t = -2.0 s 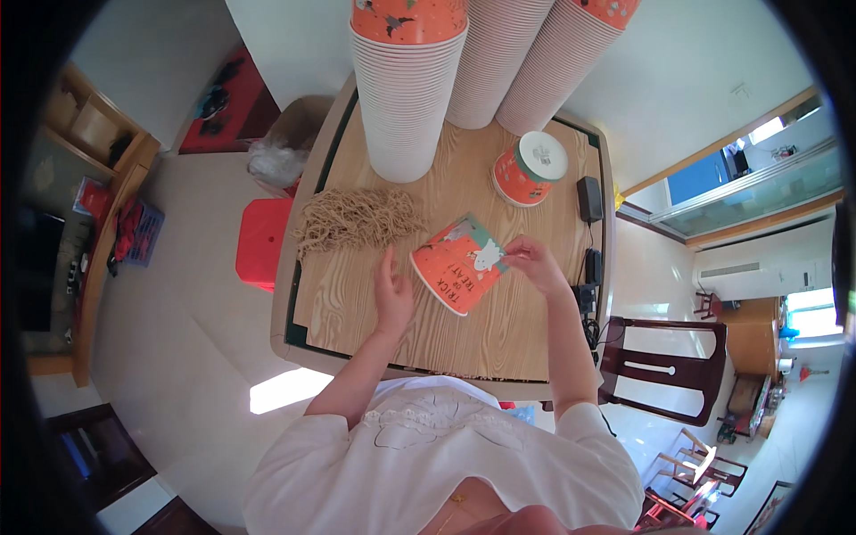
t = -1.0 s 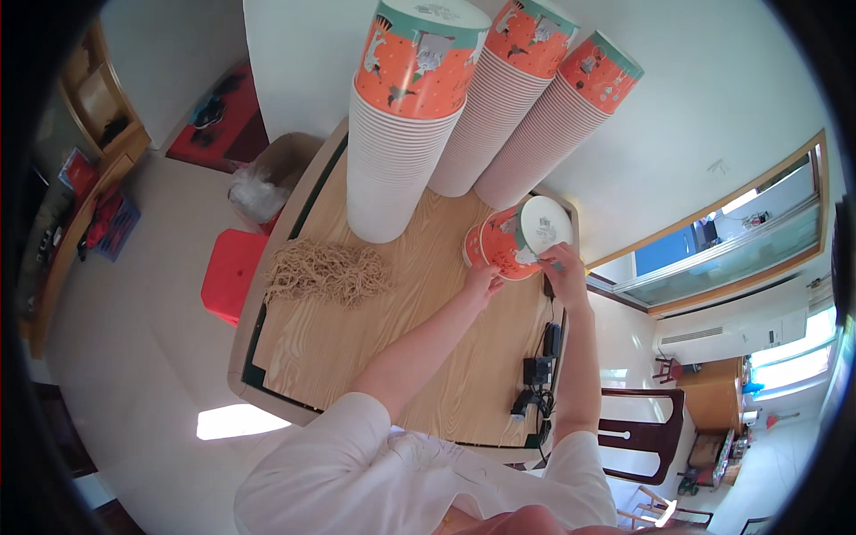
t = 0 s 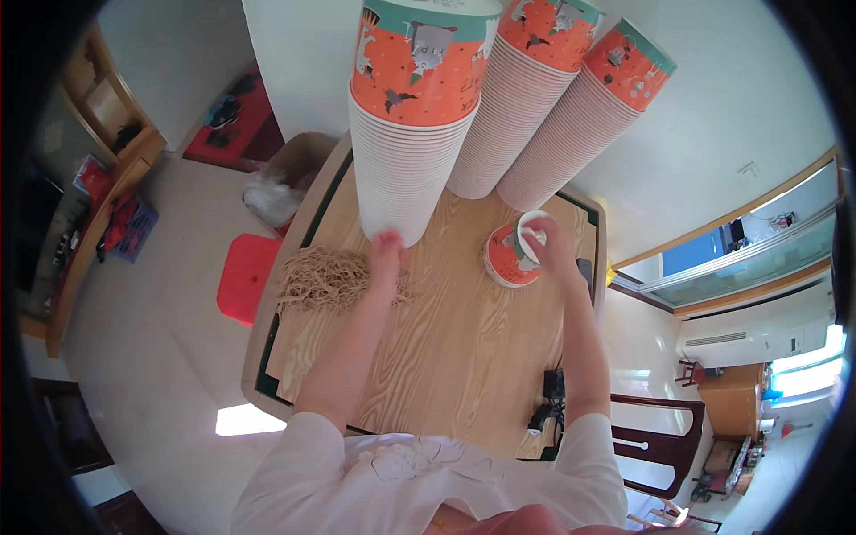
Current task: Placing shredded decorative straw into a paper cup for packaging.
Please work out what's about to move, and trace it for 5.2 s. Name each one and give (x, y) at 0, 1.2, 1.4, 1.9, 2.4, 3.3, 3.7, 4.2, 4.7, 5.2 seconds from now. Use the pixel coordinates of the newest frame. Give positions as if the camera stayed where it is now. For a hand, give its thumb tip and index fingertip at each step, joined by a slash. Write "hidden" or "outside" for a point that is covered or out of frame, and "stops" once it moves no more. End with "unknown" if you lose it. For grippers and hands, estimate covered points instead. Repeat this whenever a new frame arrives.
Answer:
orange Halloween paper bucket: (421, 62) (427, 46) (427, 40) outside (406, 339) (398, 420) (417, 381) (430, 374) stops
piece of tan twine: hidden hidden hidden hidden hidden hidden hidden (363, 306) (304, 263) (359, 334)
left hand: (397, 241)/(396, 238) (351, 81)/(350, 81) (351, 75)/(350, 77) (339, 8)/(345, 3) (352, 299)/(374, 306) (413, 454)/(430, 422) (385, 371)/(391, 347) (372, 311)/(364, 306) (305, 247)/(302, 245) (351, 338)/(357, 329)
right hand: (527, 234)/(528, 225) (484, 97)/(482, 107) (486, 90)/(485, 100) (550, 23)/(532, 20) (470, 324)/(467, 325) (448, 353)/(440, 349) (459, 340)/(452, 335) (454, 345)/(449, 334) (481, 336)/(477, 329) (477, 339)/(475, 331)

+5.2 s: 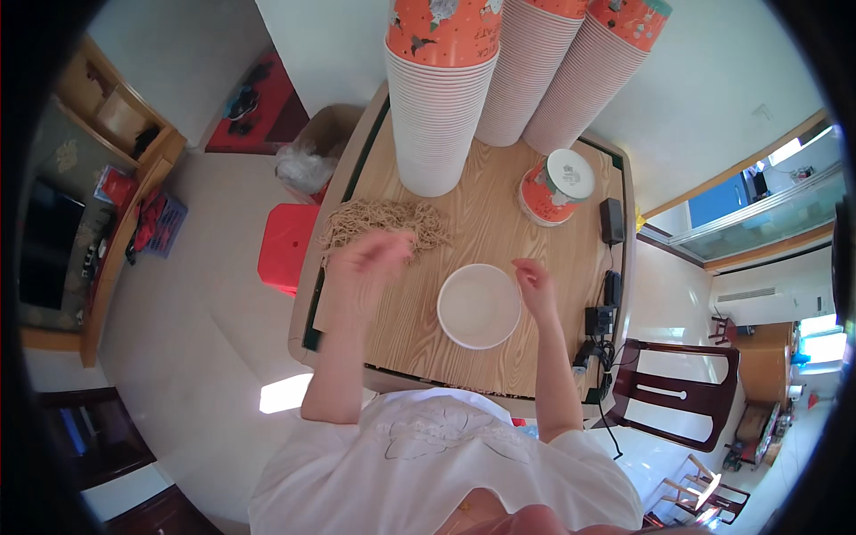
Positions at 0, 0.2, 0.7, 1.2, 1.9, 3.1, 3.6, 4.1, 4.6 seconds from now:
orange Halloween paper bucket: (479, 306) (468, 315) (455, 311) stops
piece of tan twine: (409, 250) (482, 291) (473, 296) (475, 297) (476, 299) (484, 291) (473, 294) (475, 290) (480, 292)
left hand: (402, 254)/(407, 246) (477, 296)/(478, 293) (470, 297)/(467, 296) (471, 298)/(469, 296) (472, 302)/(474, 302) (480, 296)/(478, 293) (473, 294)/(471, 295) (473, 293)/(472, 294) (478, 296)/(478, 295)
right hand: (517, 271)/(514, 263) (495, 287)/(496, 277) (488, 298)/(491, 286) (486, 297)/(487, 283) (486, 303)/(484, 291) (490, 292)/(490, 290) (500, 283)/(499, 289) (495, 287)/(493, 282) (487, 295)/(487, 288)

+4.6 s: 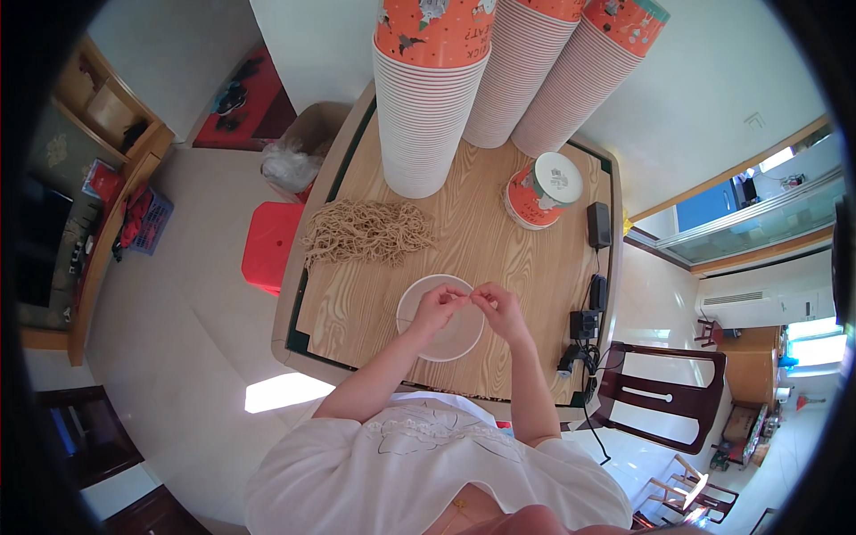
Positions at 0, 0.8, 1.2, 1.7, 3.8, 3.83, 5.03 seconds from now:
orange Halloween paper bucket: (440, 318) (444, 317) (442, 317) (440, 318) (462, 356) (462, 356) (461, 364)
left hand: (466, 301)/(466, 300) (463, 296)/(461, 295) (463, 293)/(460, 293) (464, 293)/(462, 294) (465, 292)/(464, 296) (464, 292)/(463, 296) (454, 322)/(464, 316)

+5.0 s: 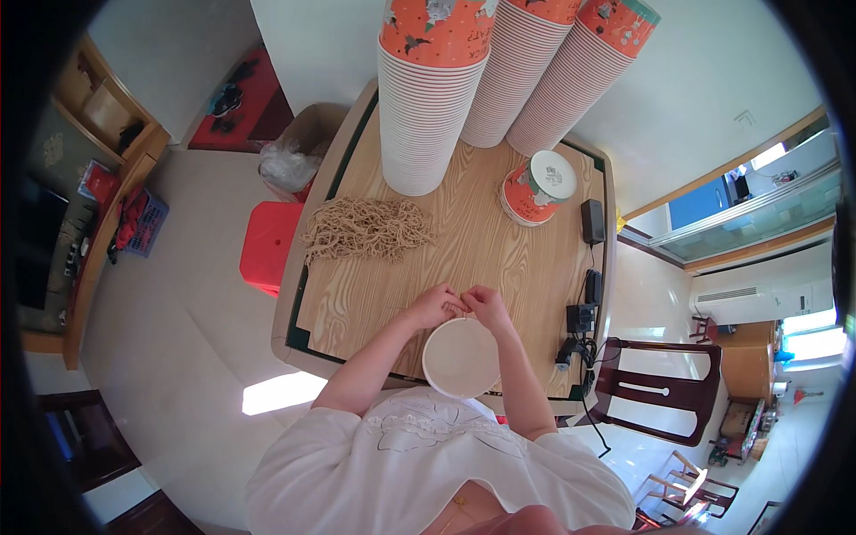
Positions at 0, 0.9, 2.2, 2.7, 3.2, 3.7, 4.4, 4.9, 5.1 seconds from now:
left hand: (454, 316)/(464, 311) (451, 297)/(453, 301) (445, 299)/(445, 299) (455, 304)/(458, 300) (453, 305)/(456, 304) (451, 294)/(453, 296) (446, 298)/(447, 301) (447, 299)/(448, 300) (453, 297)/(454, 298)

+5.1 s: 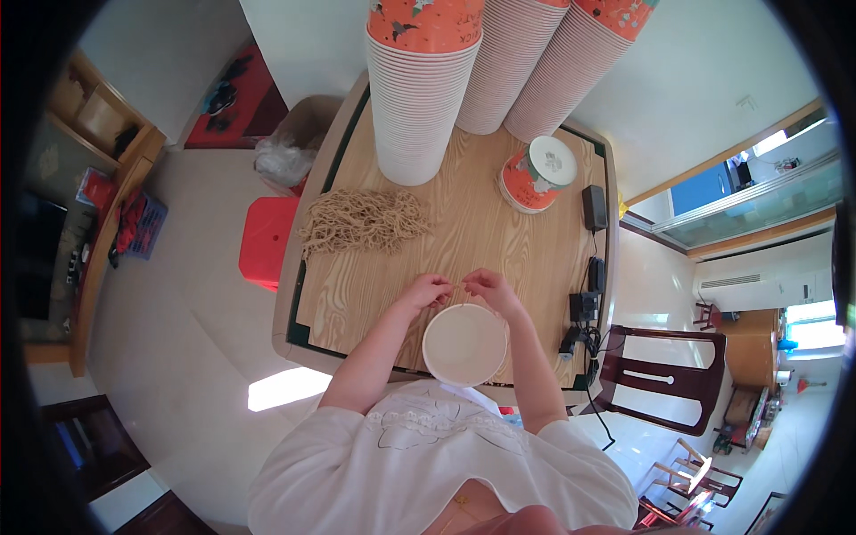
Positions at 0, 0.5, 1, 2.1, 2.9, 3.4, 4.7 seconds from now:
orange Halloween paper bucket: (464, 345) (463, 344) (460, 352) (447, 318) (427, 344) (427, 343) (440, 311)
piece of tan twine: (456, 290) (460, 296) (450, 307) (480, 290) (473, 308) hidden (444, 287)
left hand: (451, 288)/(452, 288) (455, 295)/(456, 294) (439, 289)/(437, 289) (420, 272)/(417, 270) (457, 343)/(458, 336) (392, 348)/(379, 343) (444, 289)/(448, 289)
right hand: (468, 286)/(466, 281) (463, 296)/(461, 292) (461, 309)/(458, 308) (483, 298)/(482, 289) (491, 260)/(481, 271) (591, 248)/(575, 245) (462, 271)/(455, 266)

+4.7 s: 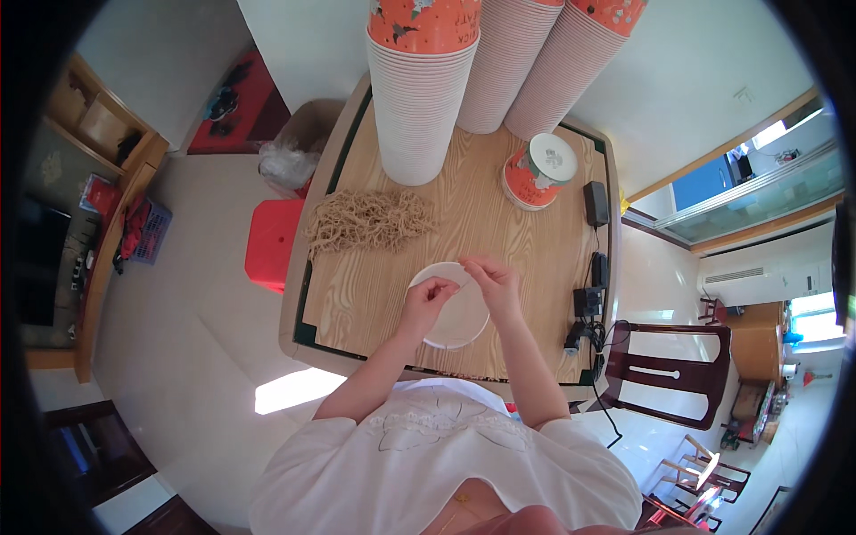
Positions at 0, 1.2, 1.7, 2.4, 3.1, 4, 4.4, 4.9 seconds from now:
piece of tan twine: (452, 282) (457, 296) (466, 293) (465, 288) (447, 285) (460, 280) (455, 281) (454, 278)
left hand: (452, 285)/(456, 284) (450, 295)/(455, 285) (472, 304)/(473, 287) (465, 294)/(465, 294) (447, 285)/(446, 287) (456, 283)/(458, 284) (455, 281)/(455, 280) (453, 277)/(452, 278)
right hand: (470, 267)/(463, 262) (472, 286)/(478, 295) (473, 292)/(477, 296) (473, 287)/(476, 292) (468, 287)/(467, 270) (469, 283)/(468, 279) (474, 274)/(473, 275) (475, 273)/(471, 265)

